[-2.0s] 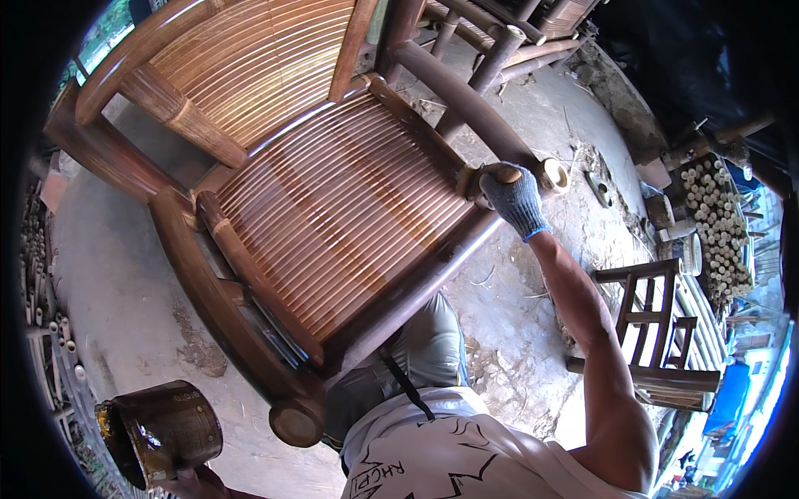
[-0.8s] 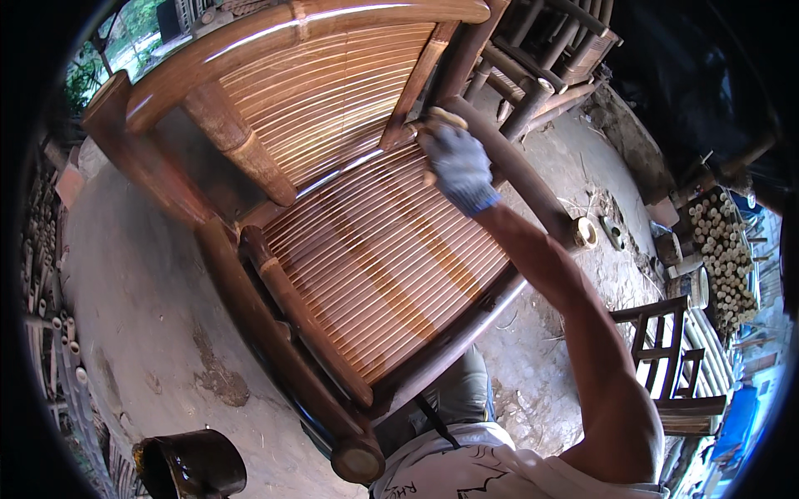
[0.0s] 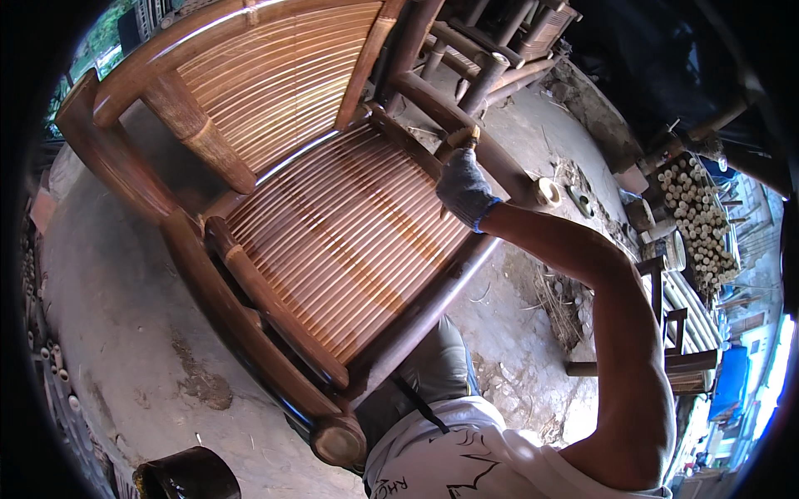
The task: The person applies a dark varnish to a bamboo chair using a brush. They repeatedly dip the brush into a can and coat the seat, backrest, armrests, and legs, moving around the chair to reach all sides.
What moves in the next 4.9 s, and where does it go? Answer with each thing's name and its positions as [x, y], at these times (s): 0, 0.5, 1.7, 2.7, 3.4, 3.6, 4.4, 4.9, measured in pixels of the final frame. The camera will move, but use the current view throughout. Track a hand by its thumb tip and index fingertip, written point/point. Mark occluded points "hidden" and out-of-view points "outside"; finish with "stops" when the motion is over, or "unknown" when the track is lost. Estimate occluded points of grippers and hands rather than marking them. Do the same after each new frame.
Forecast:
wooden-handled paintbrush: [462, 147] [521, 224] [490, 223] [392, 387] [459, 242] [371, 357] [416, 440] [372, 443]
right hand: [455, 188]/[460, 180] [518, 257]/[522, 253] [484, 232]/[487, 229] [390, 389]/[390, 381] [466, 248]/[466, 242] [382, 357]/[373, 344] [420, 456]/[419, 458] [391, 448]/[378, 457]

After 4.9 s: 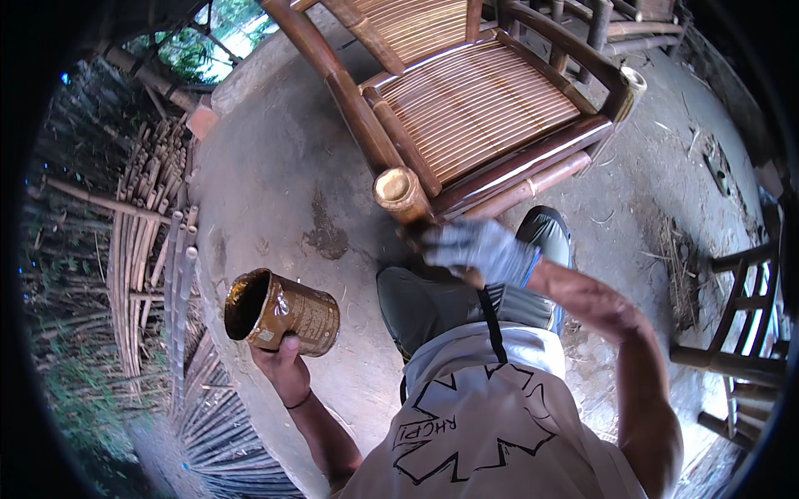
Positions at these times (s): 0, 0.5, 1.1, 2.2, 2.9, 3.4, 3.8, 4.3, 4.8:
metal varnish can: [282, 313] [298, 308] [314, 319] [303, 308] [335, 303] [439, 285] [488, 285] [490, 284] [407, 297]
wooden-handled paintbrush: [434, 245] [463, 231] [414, 156] [334, 144] [422, 125] [483, 207] [497, 259] [512, 255] [519, 236]
left hand: [290, 340]/[261, 310] [300, 341]/[268, 304] [316, 349]/[285, 313] [314, 329]/[290, 305] [357, 329]/[324, 294] [459, 326]/[408, 259] [507, 332]/[458, 248] [504, 332]/[462, 252] [432, 336]/[386, 279]
right hand: [452, 266]/[433, 259] [467, 233]/[467, 225] [410, 170]/[409, 165] [354, 167]/[361, 161] [414, 118]/[422, 121] [500, 196]/[492, 163] [500, 277]/[495, 239] [509, 270]/[507, 238] [539, 228]/[523, 219]

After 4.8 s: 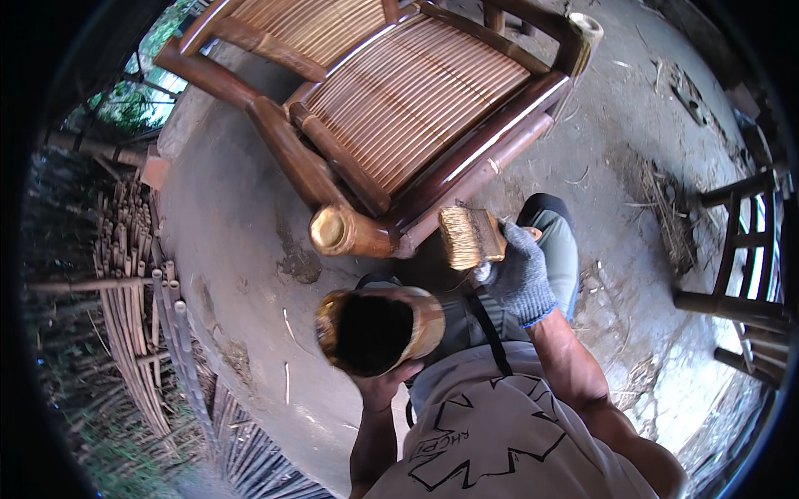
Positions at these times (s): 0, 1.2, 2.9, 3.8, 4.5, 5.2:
metal varnish can: [380, 329] [218, 307] [228, 396] [226, 360] stops
wooden-handled paintbrush: [487, 237] [511, 161] [447, 222] [414, 255] [426, 230] [438, 245]
left hand: [414, 365]/[355, 315] [211, 334]/[195, 309] [223, 411]/[211, 395] [220, 379]/[209, 358] stops
right hand: [508, 224]/[489, 216] [516, 173]/[510, 156] [453, 212]/[448, 207] [424, 275]/[417, 270] [430, 219]/[417, 216] [433, 245]/[433, 236]

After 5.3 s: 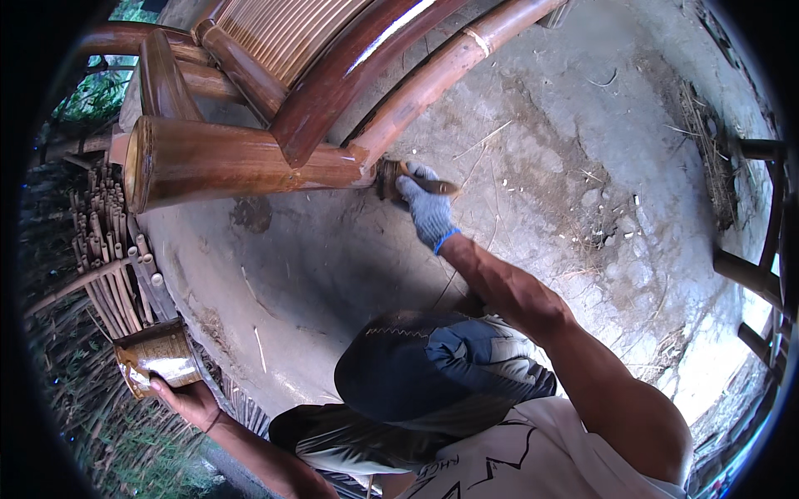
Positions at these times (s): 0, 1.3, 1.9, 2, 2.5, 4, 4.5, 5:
metal varnish can: [159, 358] [177, 348] [180, 345] [177, 344] [168, 340] [336, 283] [463, 249] [474, 231]
wooden-handled paintbrush: [406, 182] [377, 189] [403, 188] [406, 194] [218, 196] hidden [449, 224] [487, 166]
left hand: [150, 384]/[145, 357] [168, 381]/[169, 355] [167, 378]/[167, 352] [166, 377]/[165, 349] [165, 372]/[152, 345] [404, 355]/[281, 264] [489, 351]/[406, 194] [419, 318]/[409, 180]
right hand: [400, 179]/[402, 169] [400, 202]/[361, 199] [412, 197]/[385, 194] [420, 205]/[391, 206] [259, 211]/[180, 213] unknown

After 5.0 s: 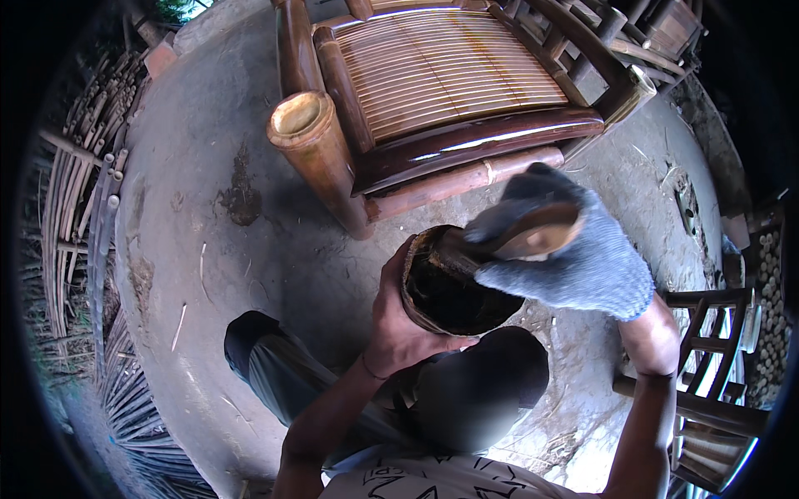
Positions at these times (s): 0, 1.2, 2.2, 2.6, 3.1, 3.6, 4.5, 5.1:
metal varnish can: [457, 283] [189, 315] [154, 308] [167, 320] [164, 329] [172, 305] [181, 317] [172, 314]
wooden-handled paintbrush: [493, 247] [438, 205] [535, 187] [389, 243] [422, 218] [576, 172] [632, 132] [627, 127]
left hand: [418, 315]/[423, 244] [195, 359]/[156, 315] [140, 338]/[132, 300] [159, 365]/[138, 313] [157, 370]/[133, 319] [182, 329]/[163, 322] [171, 348]/[175, 319] [172, 348]/[153, 314]
right hand: [487, 276]/[493, 226] [433, 225]/[431, 202] [542, 196]/[538, 190] [404, 240]/[392, 233] [437, 208]/[431, 203] [574, 175]/[571, 159] [631, 139]/[624, 123] [624, 142]/[625, 115]

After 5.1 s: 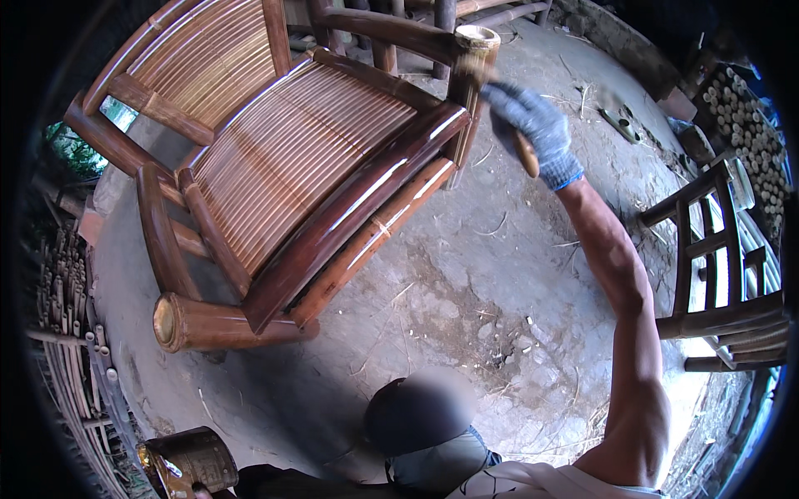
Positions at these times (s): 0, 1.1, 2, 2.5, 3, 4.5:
metal varnish can: [188, 464] [183, 444] [113, 404] [100, 381] [93, 318] [226, 212]
wooden-handled paintbrush: [493, 97] [436, 201] [487, 173] [541, 20] [473, 80] outside
left hand: [199, 490]/[177, 468] [166, 450]/[146, 431] [116, 432]/[103, 406] [96, 409]/[86, 386] [93, 360]/[79, 326] [254, 284]/[201, 200]
right hand: [500, 115]/[481, 86] [428, 211]/[426, 205] [491, 171]/[495, 167] [533, 30]/[543, 9] [463, 88]/[459, 79] unknown

